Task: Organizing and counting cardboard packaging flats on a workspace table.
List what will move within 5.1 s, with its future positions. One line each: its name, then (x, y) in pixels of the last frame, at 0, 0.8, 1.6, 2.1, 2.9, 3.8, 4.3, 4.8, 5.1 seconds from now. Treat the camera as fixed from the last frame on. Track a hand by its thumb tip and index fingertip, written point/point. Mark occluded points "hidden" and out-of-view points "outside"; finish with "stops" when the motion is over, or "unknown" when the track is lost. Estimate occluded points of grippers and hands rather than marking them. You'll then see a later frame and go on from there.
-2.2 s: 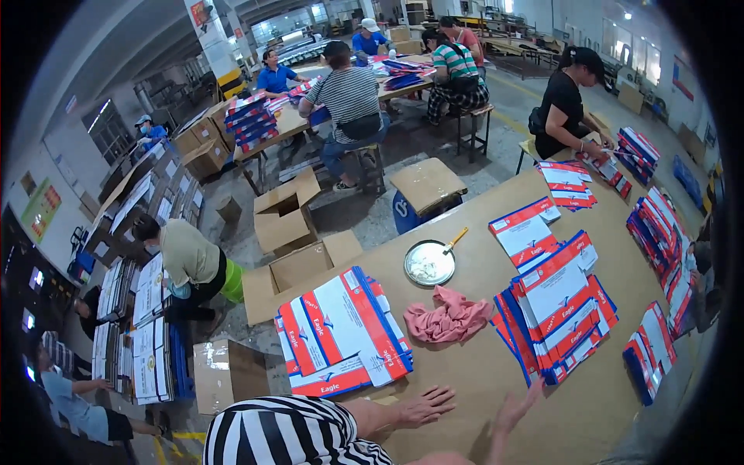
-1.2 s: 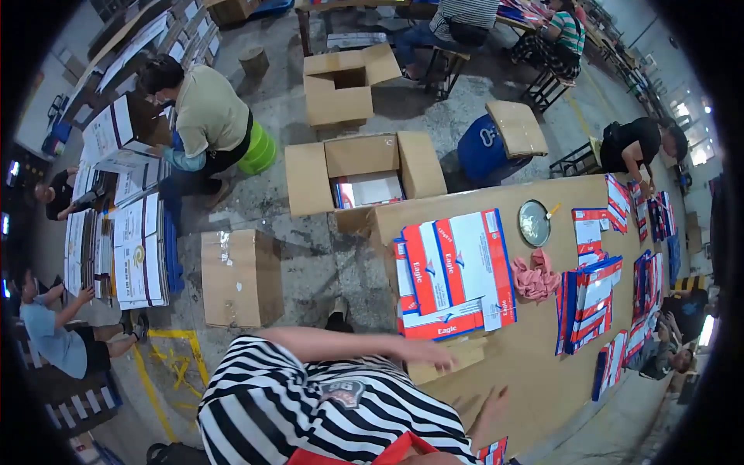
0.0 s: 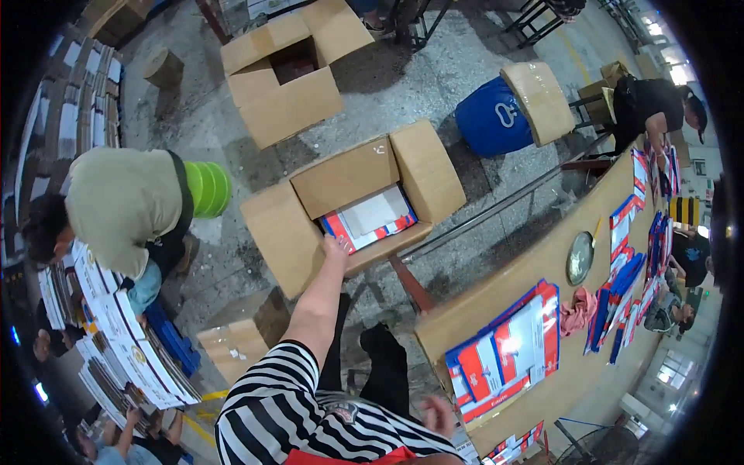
open brown cardboard box: (355, 207) (349, 180) (348, 198) stops
stack of red, white and blue Eagle flats: (370, 221) (370, 221) (357, 205) (355, 203) (319, 168) (522, 414) (514, 389) (485, 383) (487, 377)
left hand: (330, 229)/(334, 233) (307, 133)/(295, 117) (320, 197)/(307, 185) (320, 195)/(307, 192) (262, 203)/(258, 186) (551, 430)/(552, 438) (543, 382)/(545, 363) (489, 395)/(499, 379) (483, 390)/(493, 372)
right hand: (430, 408)/(433, 397) (378, 387)/(376, 378) (377, 388)/(371, 384) (374, 391)/(369, 386) (359, 376)/(358, 359) (538, 442)/(543, 426) (505, 434)/(508, 430) (471, 417)/(473, 413) (480, 421)/(485, 424)

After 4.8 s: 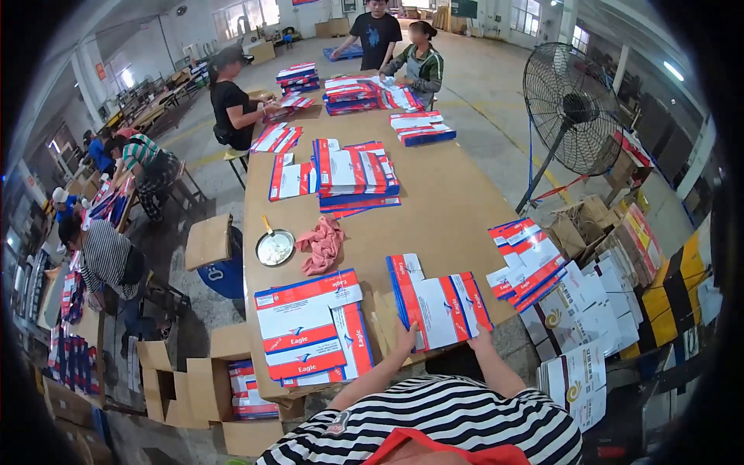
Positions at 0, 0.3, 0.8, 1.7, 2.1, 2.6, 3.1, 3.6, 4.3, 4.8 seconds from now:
left hand: (416, 322)/(402, 311) (411, 328)/(394, 317) (417, 346)/(397, 334) (414, 352)/(397, 338) (410, 346)/(395, 333) (405, 344)/(395, 331) unknown
right hand: (475, 322)/(474, 317) (479, 313)/(489, 303) (468, 320)/(475, 302) (469, 338)/(472, 313) (466, 333)/(471, 308) (464, 330)/(470, 305) stops

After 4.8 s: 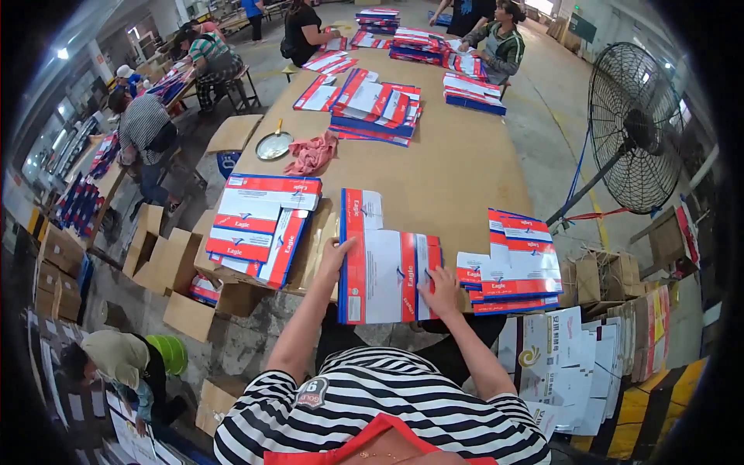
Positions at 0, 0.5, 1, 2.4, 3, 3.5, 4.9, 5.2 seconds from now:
stack of red, white and blue Eagle flats: (387, 270) (383, 302) (360, 328) (415, 220) (399, 248) (389, 257) (385, 211) (385, 211)
left hand: (352, 237)/(346, 239) (368, 261)/(360, 247) (382, 275)/(373, 246) (341, 256)/(347, 255) (381, 278)/(375, 266) (349, 280)/(361, 279) (337, 263)/(339, 256) (347, 259)/(346, 245)
right hand: (417, 286)/(429, 266) (376, 225)/(383, 220) (400, 171)/(409, 172) (479, 242)/(484, 233) (461, 272)/(472, 258) (405, 282)/(426, 265) (433, 282)/(433, 275) (450, 274)/(451, 265)

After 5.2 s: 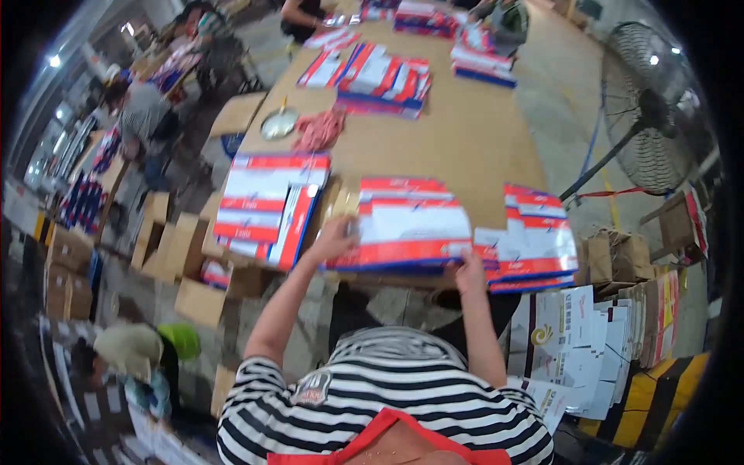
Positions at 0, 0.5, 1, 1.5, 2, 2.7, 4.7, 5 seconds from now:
single Eagle packaging flat: (409, 232) (412, 226) (444, 193) (457, 159) (497, 162) (433, 209) (440, 131) (440, 131)
single Eagle packaging flat: hidden hidden hidden hidden hidden hidden (412, 233) (423, 212)
left hand: (357, 236)/(355, 221) (358, 243)/(357, 225) (359, 250)/(359, 231) (361, 250)/(361, 243) (362, 252)/(366, 251) (369, 248)/(375, 241) (351, 240)/(358, 225) (357, 239)/(363, 222)
right hand: (463, 249)/(464, 240) (475, 244)/(475, 234) (496, 256)/(499, 240) (502, 258)/(506, 241) (510, 261)/(514, 243) (444, 259)/(438, 257) (461, 250)/(462, 242) (478, 234)/(474, 225)

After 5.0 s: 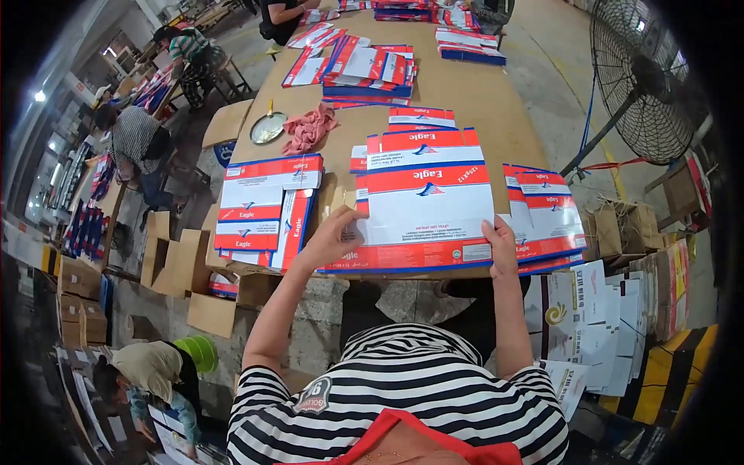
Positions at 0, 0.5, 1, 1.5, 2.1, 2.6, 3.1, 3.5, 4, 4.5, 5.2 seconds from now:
single Eagle packaging flat: (424, 203) (422, 189) (428, 186) (431, 179) (441, 170) (454, 195) (458, 205) (428, 210) (423, 211) (434, 208) (447, 181)
left hand: (358, 238)/(363, 219) (353, 243)/(349, 227) (348, 247)/(347, 235) (344, 252)/(342, 242) (333, 258)/(337, 256) (342, 276)/(347, 269) (352, 267)/(352, 263) (357, 263)/(358, 247) (349, 285)/(349, 273) (346, 286)/(344, 270) (341, 255)/(336, 252)
right hand: (483, 221)/(479, 213) (491, 221)/(485, 209) (497, 227)/(492, 213) (512, 235)/(506, 222) (524, 259)/(527, 240) (531, 263)/(536, 243) (526, 247)/(529, 238) (511, 226)/(505, 206) (520, 233)/(510, 211) (533, 244)/(527, 221) (510, 280)/(520, 260)

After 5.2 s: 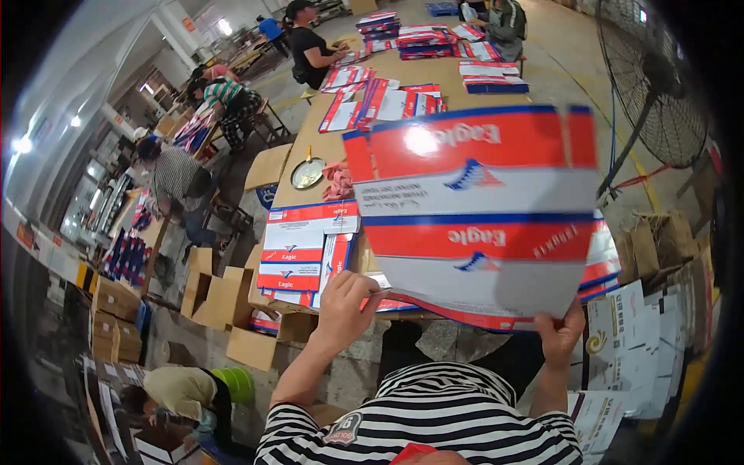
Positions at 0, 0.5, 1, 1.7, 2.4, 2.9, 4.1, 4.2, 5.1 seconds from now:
single Eagle packaging flat: (474, 219) (502, 231) (504, 246) (473, 191) (457, 179) stops
single Eagle packaging flat: hidden hidden hidden hidden (437, 262) (442, 272) (458, 207) (460, 206) (567, 238)
left hand: (378, 293)/(373, 291) (377, 290)/(380, 285) (377, 297)/(384, 289) (383, 256)/(382, 241) (388, 285)/(390, 271) (389, 284)/(390, 273) (373, 291)/(371, 288) (379, 289)/(376, 287) (399, 277)/(394, 266)
right hand: (540, 310)/(549, 290) (527, 313)/(536, 302) (530, 315)/(545, 298) (519, 252)/(517, 242) (485, 248)/(492, 237) (482, 296)/(485, 286) (539, 269)/(542, 253) (539, 266)/(540, 250) (594, 251)/(603, 249)

